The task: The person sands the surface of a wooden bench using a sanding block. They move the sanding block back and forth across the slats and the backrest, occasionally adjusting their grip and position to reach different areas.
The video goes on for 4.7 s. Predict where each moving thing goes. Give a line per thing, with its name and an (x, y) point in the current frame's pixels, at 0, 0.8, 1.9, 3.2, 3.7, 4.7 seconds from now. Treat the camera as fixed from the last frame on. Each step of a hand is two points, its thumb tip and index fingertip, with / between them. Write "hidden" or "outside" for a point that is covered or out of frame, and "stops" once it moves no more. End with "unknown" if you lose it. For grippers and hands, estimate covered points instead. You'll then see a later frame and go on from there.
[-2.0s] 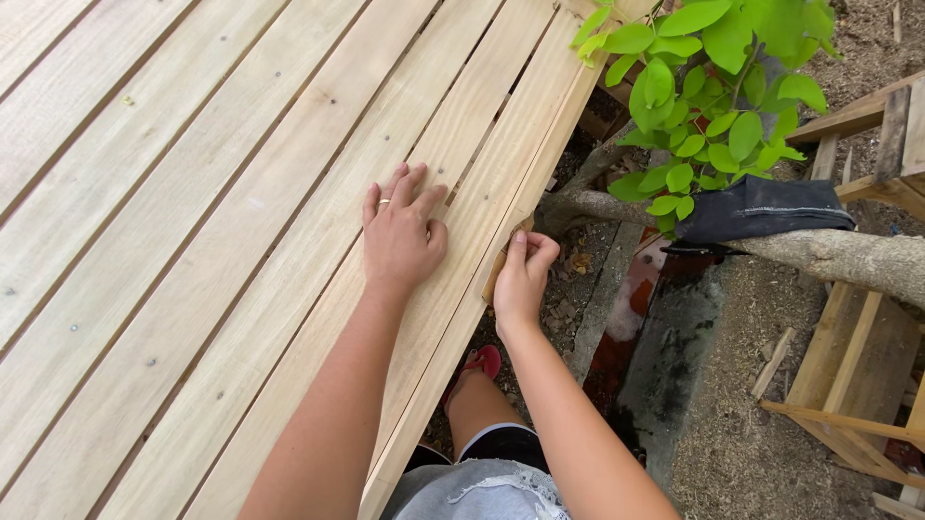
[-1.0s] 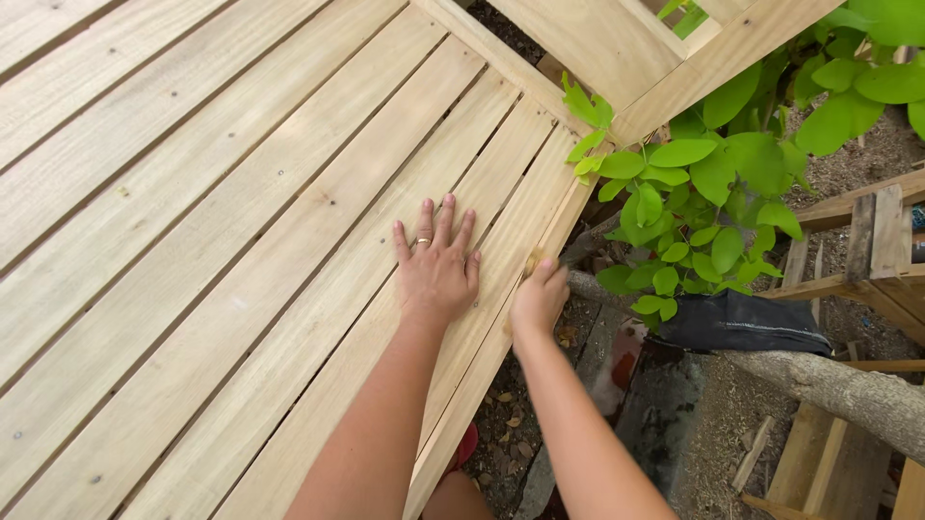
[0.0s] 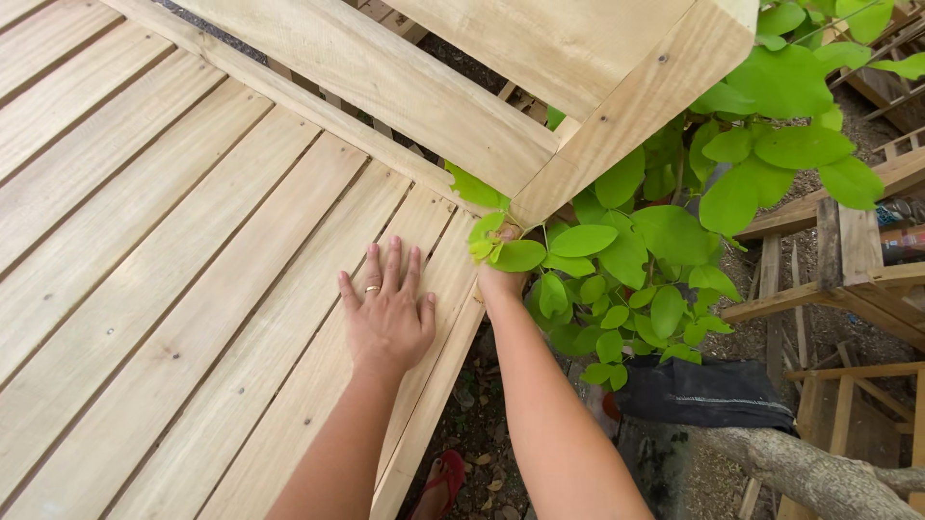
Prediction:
folded tan and black sandpaper: (484, 274) (445, 381) (482, 307) (468, 337) (440, 406) (484, 283)
right hand: (501, 230)/(502, 239) (471, 338)/(470, 330) (499, 277)/(503, 284) (472, 313)/(507, 295) (439, 372)/(473, 347) (509, 241)/(493, 250)

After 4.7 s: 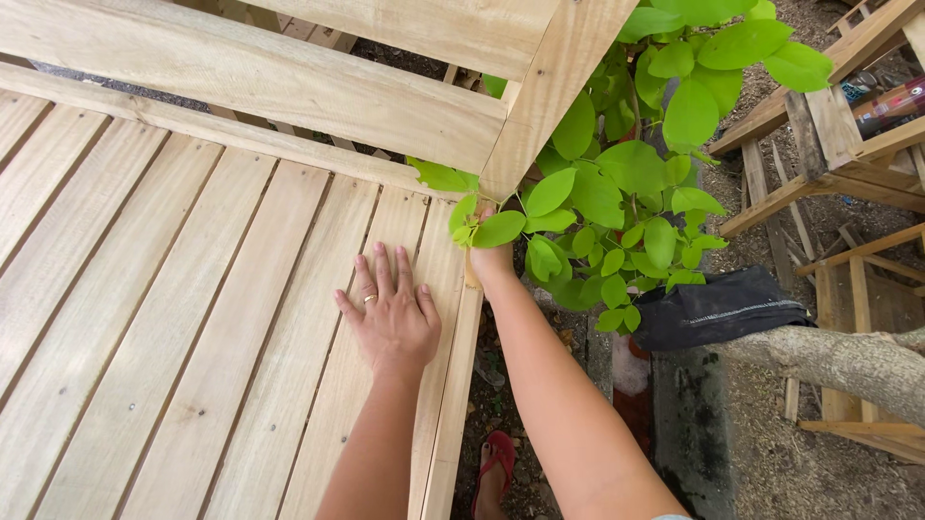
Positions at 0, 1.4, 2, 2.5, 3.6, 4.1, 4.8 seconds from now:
folded tan and black sandpaper: (473, 257) (463, 335) (469, 270) (419, 507) (445, 419) (412, 434) (340, 437)
left hand: (420, 288)/(397, 247) (422, 289)/(394, 249) (423, 282)/(398, 242) (337, 461)/(290, 413) (380, 510)/(377, 448) (378, 464)/(386, 434) (362, 458)/(355, 415)
right hand: (485, 210)/(473, 223) (478, 292)/(457, 295) (486, 225)/(469, 234) (438, 458)/(462, 432) (435, 386)/(441, 373) (392, 378)/(374, 389) (436, 230)/(465, 209)

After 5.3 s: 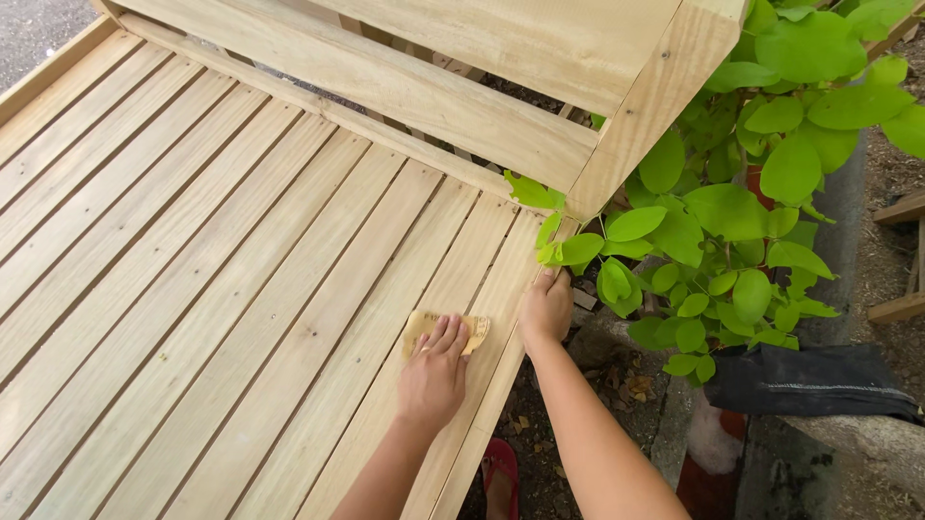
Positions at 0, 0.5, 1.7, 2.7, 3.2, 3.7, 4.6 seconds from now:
folded tan and black sandpaper: (445, 334) (486, 247) (475, 278) (457, 289) (457, 289) (457, 289) (459, 353)
left hand: (464, 354)/(463, 324) (506, 265)/(504, 243) (495, 303)/(489, 265) (535, 238)/(524, 239) (508, 201)/(502, 207) (493, 253)/(487, 228) (475, 386)/(482, 358)
right hand: (550, 271)/(553, 269) (551, 278)/(559, 274) (549, 286)/(560, 283) (545, 294)/(553, 294) (544, 294)/(554, 296) (543, 296)/(553, 298) (555, 289)/(553, 284)

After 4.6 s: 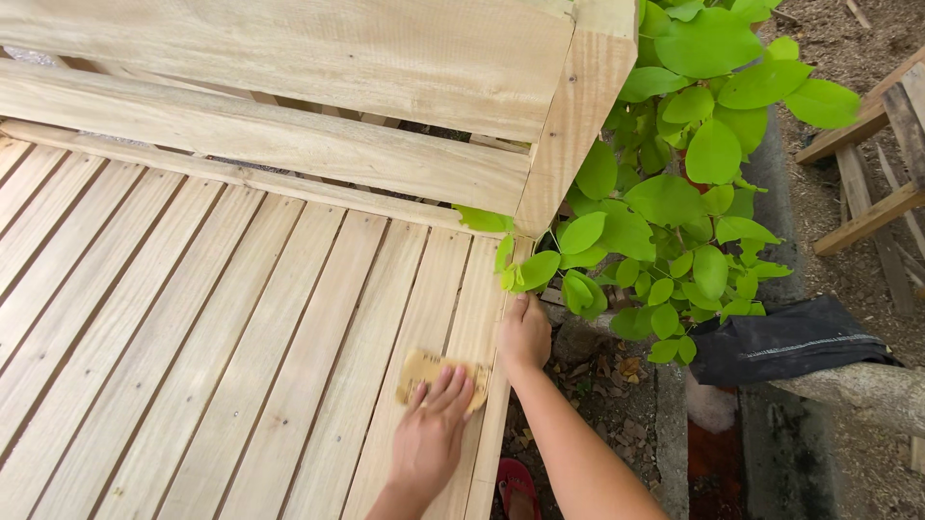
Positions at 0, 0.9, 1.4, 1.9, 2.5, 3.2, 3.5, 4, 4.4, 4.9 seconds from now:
folded tan and black sandpaper: (442, 381) (464, 301) (446, 369) (375, 241) (390, 244) (462, 256) (463, 261) (418, 253) (423, 249) (387, 251)
left hand: (465, 411)/(467, 380) (483, 332)/(494, 314) (465, 402)/(470, 371) (395, 256)/(399, 233) (407, 256)/(412, 228) (498, 281)/(501, 246) (491, 289)/(510, 268) (461, 262)/(467, 251) (447, 266)/(463, 255) (412, 263)/(421, 233)

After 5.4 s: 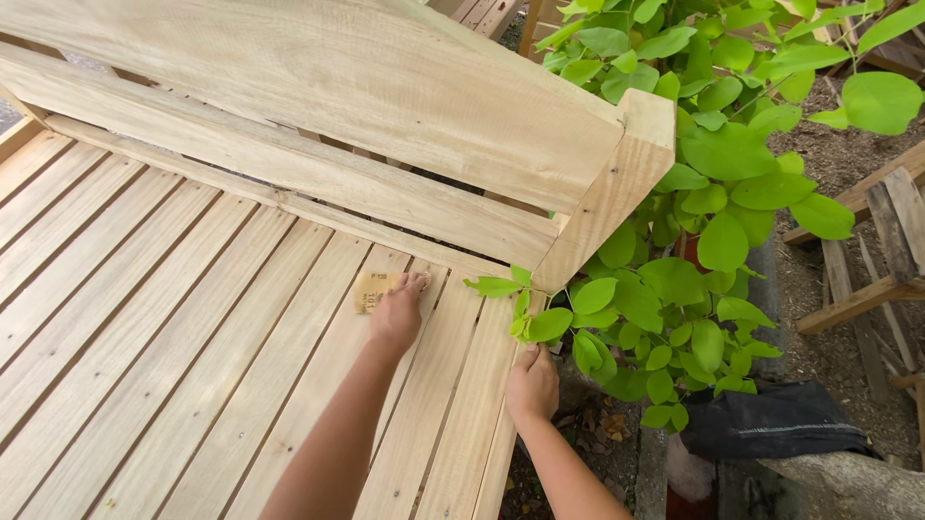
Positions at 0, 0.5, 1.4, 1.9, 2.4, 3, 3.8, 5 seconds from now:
folded tan and black sandpaper: (390, 293) (413, 296) (419, 324) (414, 350) (352, 350) (414, 294) (420, 314) (424, 303)
left hand: (406, 299)/(417, 279) (434, 312)/(447, 286) (436, 349)/(449, 318) (402, 348)/(403, 344) (309, 336)/(323, 325) (365, 324)/(327, 303) (368, 328)/(333, 307) (367, 327)/(335, 306)
right hand: (532, 346)/(537, 337) (535, 340)/(536, 333) (538, 335)/(540, 331) (502, 321)/(519, 295) (357, 347)/(349, 350) (418, 312)/(413, 280) (413, 323)/(412, 288) (420, 317)/(418, 284)

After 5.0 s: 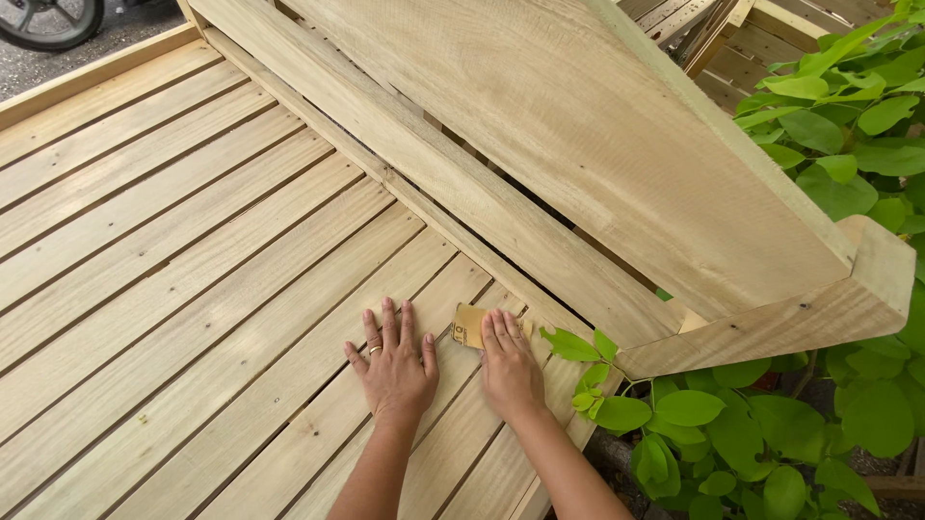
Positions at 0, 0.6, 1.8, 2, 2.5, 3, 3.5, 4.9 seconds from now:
folded tan and black sandpaper: (488, 329) (485, 332) (518, 312) (536, 310) (530, 297) (724, 195) (671, 144) (717, 162)
left hand: (427, 335)/(403, 301) (425, 335)/(404, 301) (422, 333)/(399, 298) (423, 337)/(398, 301) (428, 321)/(395, 286) (671, 104)/(706, 43) (672, 55)/(691, 62) (687, 87)/(655, 69)
right hand: (480, 341)/(488, 307) (479, 348)/(486, 314) (535, 328)/(528, 298) (546, 334)/(550, 301) (545, 333)/(547, 293) (706, 229)/(732, 167) (675, 196)/(690, 156) (718, 197)/(731, 153)

